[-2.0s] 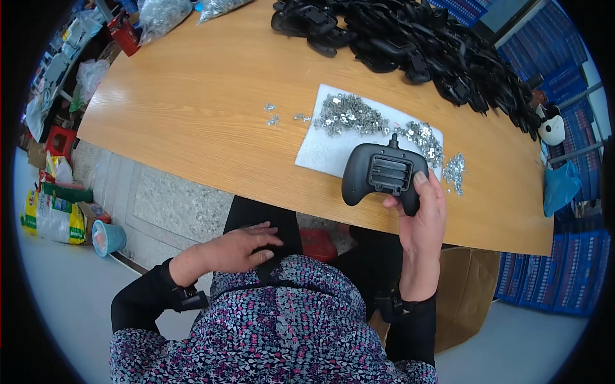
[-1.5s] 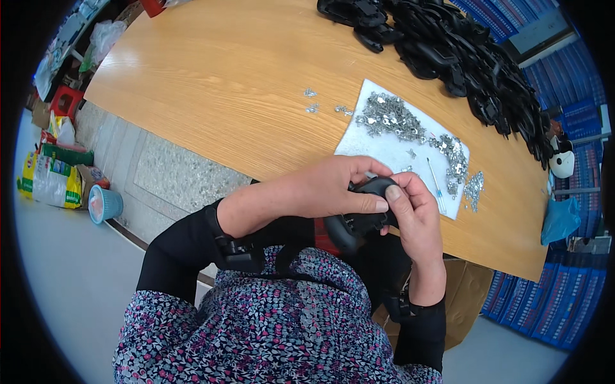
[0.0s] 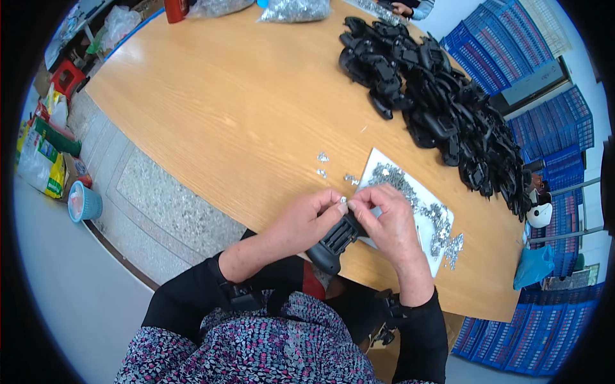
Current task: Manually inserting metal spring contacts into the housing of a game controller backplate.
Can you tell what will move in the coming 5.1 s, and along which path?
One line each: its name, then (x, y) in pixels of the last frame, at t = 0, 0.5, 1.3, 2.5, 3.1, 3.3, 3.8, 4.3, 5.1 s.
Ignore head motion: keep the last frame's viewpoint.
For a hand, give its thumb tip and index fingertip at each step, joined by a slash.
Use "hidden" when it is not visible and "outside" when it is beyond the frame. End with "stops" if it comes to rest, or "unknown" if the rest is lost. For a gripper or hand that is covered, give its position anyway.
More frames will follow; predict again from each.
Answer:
black game controller backplate: (339, 236) (339, 234) (339, 232) (338, 233) (361, 247) (361, 252) (340, 237) (345, 232) (344, 234)
small metal spring contact: (344, 202) (361, 208) (362, 216) hidden hidden hidden hidden hidden hidden
left hand: (344, 207)/(343, 214) (336, 211)/(344, 204) (337, 210)/(345, 199) (336, 216)/(344, 199) (350, 224)/(360, 205) (348, 232)/(361, 209) (353, 235)/(363, 228) (335, 215)/(350, 194) (338, 220)/(350, 204)
right hand: (355, 207)/(359, 202) (373, 217)/(373, 214) (370, 226)/(369, 223) (356, 248)/(356, 220) (387, 224)/(379, 215) (387, 228)/(378, 220) (358, 229)/(357, 222) (445, 253)/(444, 251) (406, 221)/(406, 211)

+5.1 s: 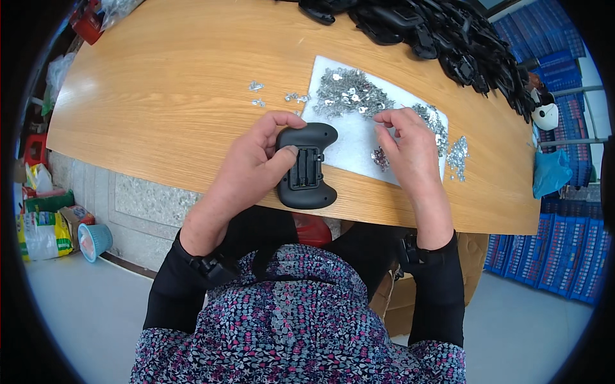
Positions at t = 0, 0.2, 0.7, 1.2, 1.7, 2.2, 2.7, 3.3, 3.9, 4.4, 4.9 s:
small metal spring contact: hidden hidden hidden (318, 132) (316, 134) (321, 135) (317, 141) (319, 139) (322, 143) (323, 148) (323, 154)
left hand: (292, 152)/(302, 128) (293, 153)/(303, 137) (309, 135)/(315, 142) (309, 133)/(312, 141) (308, 137)/(310, 142) (313, 140)/(309, 145) (310, 141)/(308, 146) (309, 142)/(308, 143) (302, 137)/(309, 131) (297, 132)/(307, 120) (302, 148)/(311, 122)
right hand: (383, 132)/(381, 120) (392, 134)/(389, 124) (352, 143)/(353, 134) (341, 140)/(340, 127) (330, 129)/(328, 125) (333, 128)/(333, 124) (342, 122)/(345, 122) (329, 140)/(331, 135) (331, 149)/(331, 142) (339, 151)/(337, 128) (320, 184)/(318, 153)

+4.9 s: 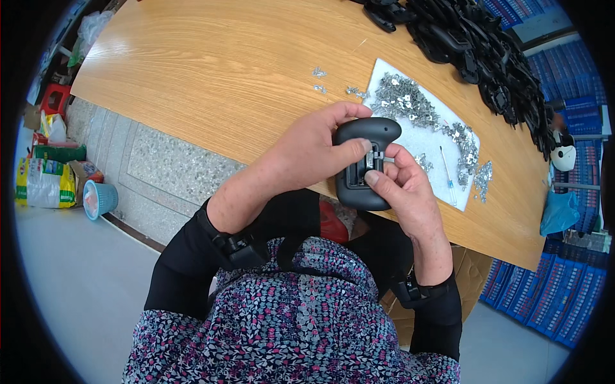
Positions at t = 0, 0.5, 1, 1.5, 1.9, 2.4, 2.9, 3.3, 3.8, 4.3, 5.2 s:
black game controller backplate: (366, 164) (366, 165) (365, 167) (366, 169) (371, 158) (369, 160) (374, 147) (375, 159) (352, 137) (342, 148) (407, 170)
left hand: (360, 140)/(369, 118) (361, 141)/(370, 111) (359, 138)/(366, 129) (357, 138)/(365, 132) (358, 129)/(365, 119) (356, 136)/(365, 114) (342, 117)/(359, 114) (354, 142)/(369, 120) (352, 105)/(382, 115) (369, 160)/(385, 132) (391, 148)/(392, 115)
right hand: (368, 177)/(368, 148) (373, 177)/(369, 148) (390, 160)/(391, 147) (389, 157)/(395, 146) (384, 170)/(387, 150) (391, 171)/(384, 151) (427, 139)/(404, 130) (409, 162)/(400, 150) (406, 135)/(400, 122) (368, 139)/(361, 143) (436, 190)/(435, 161)

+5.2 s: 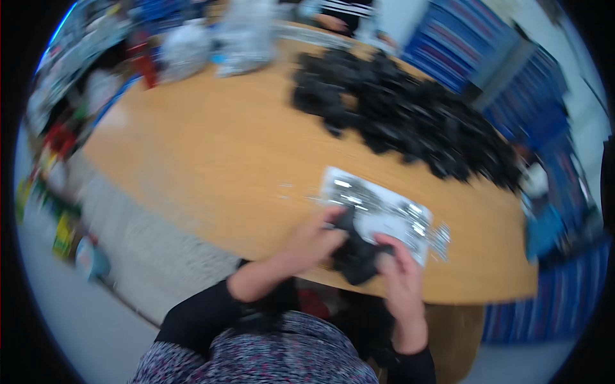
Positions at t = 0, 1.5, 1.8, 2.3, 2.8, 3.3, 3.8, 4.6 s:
black game controller backplate: (356, 250) (443, 265) (437, 262) (441, 263) (449, 262) (450, 247) (453, 251) (431, 256)
left hand: (342, 235)/(343, 211) (306, 238)/(306, 229) (305, 234)/(302, 228) (317, 243)/(312, 239) (320, 250)/(316, 247) (320, 251)/(319, 250) (213, 90)/(210, 89) (259, 119)/(257, 115)
right hand: (377, 259)/(375, 239) (464, 273)/(455, 265) (458, 272)/(449, 263) (462, 272)/(452, 262) (466, 272)/(458, 260) (470, 257)/(460, 246) (473, 259)/(464, 249) (458, 264)/(446, 256)

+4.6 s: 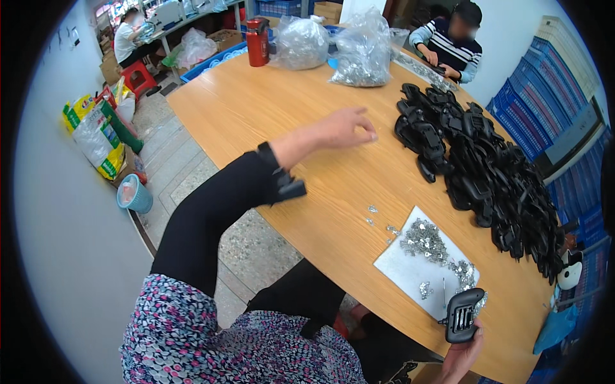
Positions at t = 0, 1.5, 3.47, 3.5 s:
black game controller backplate: (463, 316) (424, 295) (489, 306) (490, 306)
left hand: (365, 137)/(362, 131) (423, 286)/(432, 268) (340, 73)/(331, 62) (348, 78)/(339, 66)
right hand: (482, 332)/(475, 321) (443, 313)/(434, 302) (492, 328)/(487, 320) (492, 327)/(487, 319)

